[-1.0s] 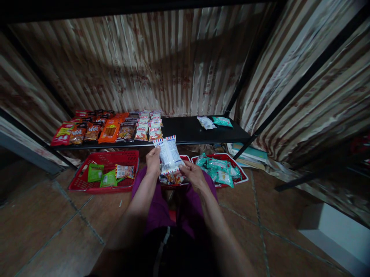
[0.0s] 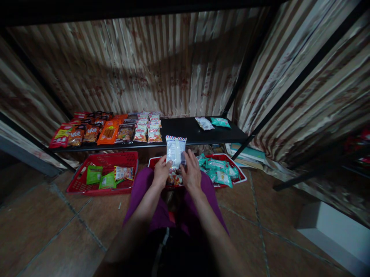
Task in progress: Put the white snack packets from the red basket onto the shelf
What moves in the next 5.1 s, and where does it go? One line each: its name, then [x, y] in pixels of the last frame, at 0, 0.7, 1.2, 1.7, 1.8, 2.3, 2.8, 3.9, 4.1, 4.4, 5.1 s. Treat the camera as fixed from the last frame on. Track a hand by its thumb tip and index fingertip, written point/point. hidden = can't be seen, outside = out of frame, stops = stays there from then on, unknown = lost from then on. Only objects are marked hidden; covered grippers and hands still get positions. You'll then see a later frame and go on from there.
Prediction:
white snack packet with striped edges: [175, 152] [180, 152] [185, 155] [183, 159] [182, 158] [182, 161] [185, 157] [178, 122] stops
left hand: [192, 163]/[189, 157] [197, 166]/[196, 161] [192, 166]/[194, 162] [194, 168]/[193, 165] [193, 168]/[192, 165] [191, 168]/[189, 165] [191, 161]/[191, 159] [188, 125]/[185, 122] stops
right hand: [201, 168]/[201, 154] [199, 165]/[201, 156] [204, 165]/[206, 157] [206, 164]/[206, 159] [205, 164]/[205, 159] [202, 166]/[204, 161] [202, 162]/[204, 160] [190, 124]/[191, 123] stops

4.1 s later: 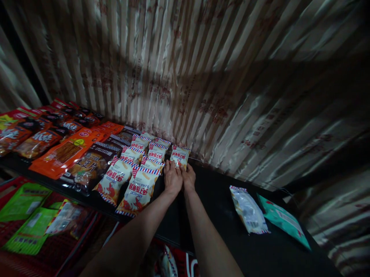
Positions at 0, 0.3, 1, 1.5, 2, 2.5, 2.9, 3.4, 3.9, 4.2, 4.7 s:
white snack packet with striped edges: [179, 158] [179, 157] [178, 158] [165, 161] stops
left hand: [195, 171]/[191, 164] [194, 168]/[191, 163] [195, 168]/[193, 163] [192, 202]/[191, 189] [169, 206]/[171, 189] [170, 206]/[171, 190] [168, 205]/[172, 190] [166, 203]/[172, 191] [167, 203]/[174, 191] [169, 210]/[178, 199] outside/[189, 275]
right hand: [199, 168]/[200, 165] [198, 166]/[202, 162] [196, 167]/[200, 161] [193, 175]/[191, 169] [185, 171]/[182, 166] [186, 168]/[181, 166] [187, 165]/[183, 164] [188, 159]/[186, 158] [190, 161]/[186, 159] [200, 177]/[196, 171] [191, 270]/[187, 246]

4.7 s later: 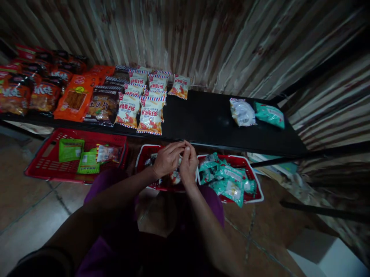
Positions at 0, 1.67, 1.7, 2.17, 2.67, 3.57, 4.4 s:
white snack packet with striped edges: hidden [160, 171] [160, 172] [161, 186] [155, 216] [150, 237] [169, 214]
left hand: [197, 157]/[205, 153] [180, 189]/[178, 181] [180, 189]/[178, 181] [187, 192]/[185, 181] [188, 224]/[186, 202] [187, 231]/[187, 219] outside/[198, 222]
right hand: [206, 150]/[202, 144] [187, 182]/[185, 177] [187, 185]/[185, 178] [195, 214]/[199, 189] [214, 232]/[208, 209] [217, 243]/[214, 220] [223, 201]/[225, 198]

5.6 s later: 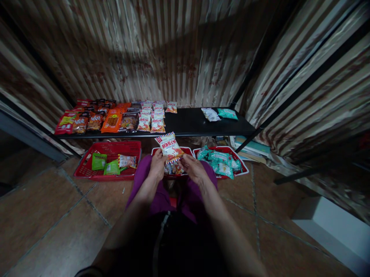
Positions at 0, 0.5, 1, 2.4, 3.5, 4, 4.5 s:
white snack packet with striped edges: [170, 148] [171, 152] [171, 160] [178, 153] [175, 153] [173, 153] [180, 162]
left hand: [188, 160]/[185, 151] [182, 154]/[181, 150] [181, 148]/[181, 148] [186, 143]/[185, 138] [191, 144]/[189, 147] [192, 149]/[190, 146] [196, 159]/[197, 154]
right hand: [200, 158]/[200, 158] [198, 161]/[201, 159] [201, 164]/[200, 161] [212, 161]/[213, 161] [200, 166]/[194, 166] [189, 171]/[185, 169] [212, 155]/[211, 152]

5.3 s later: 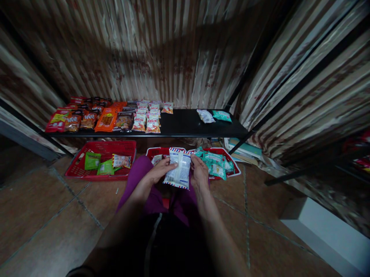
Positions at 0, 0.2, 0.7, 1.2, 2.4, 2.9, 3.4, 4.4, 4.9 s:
white snack packet with striped edges: [179, 168] [178, 169] [173, 162] [173, 161] [171, 159] [172, 157] [177, 156] [177, 160] [179, 162]
left hand: [198, 168]/[198, 165] [196, 169]/[197, 166] [191, 162]/[191, 159] [190, 160]/[190, 159] [190, 162]/[187, 157] [191, 162]/[187, 155] unknown
right hand: [208, 158]/[209, 159] [208, 158]/[209, 159] [200, 159]/[199, 157] [198, 161]/[199, 159] [199, 163]/[198, 157] [200, 164]/[196, 158] [193, 165]/[197, 156] [203, 159]/[201, 158] [205, 159]/[204, 159]

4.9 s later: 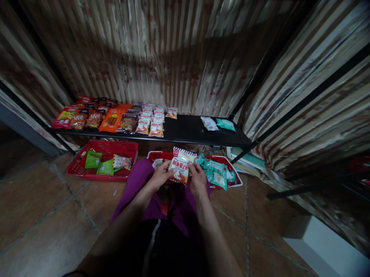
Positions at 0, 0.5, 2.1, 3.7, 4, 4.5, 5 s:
white snack packet with striped edges: [181, 166] [182, 172] [185, 119] [185, 124] [184, 124] [182, 120] [182, 122]
left hand: [197, 173]/[194, 166] [196, 167]/[196, 165] [195, 127]/[193, 121] [193, 130]/[192, 124] stops
right hand: [207, 166]/[207, 165] [205, 168]/[204, 166] [198, 119]/[200, 119] [192, 114]/[195, 113] [193, 114]/[195, 113] unknown

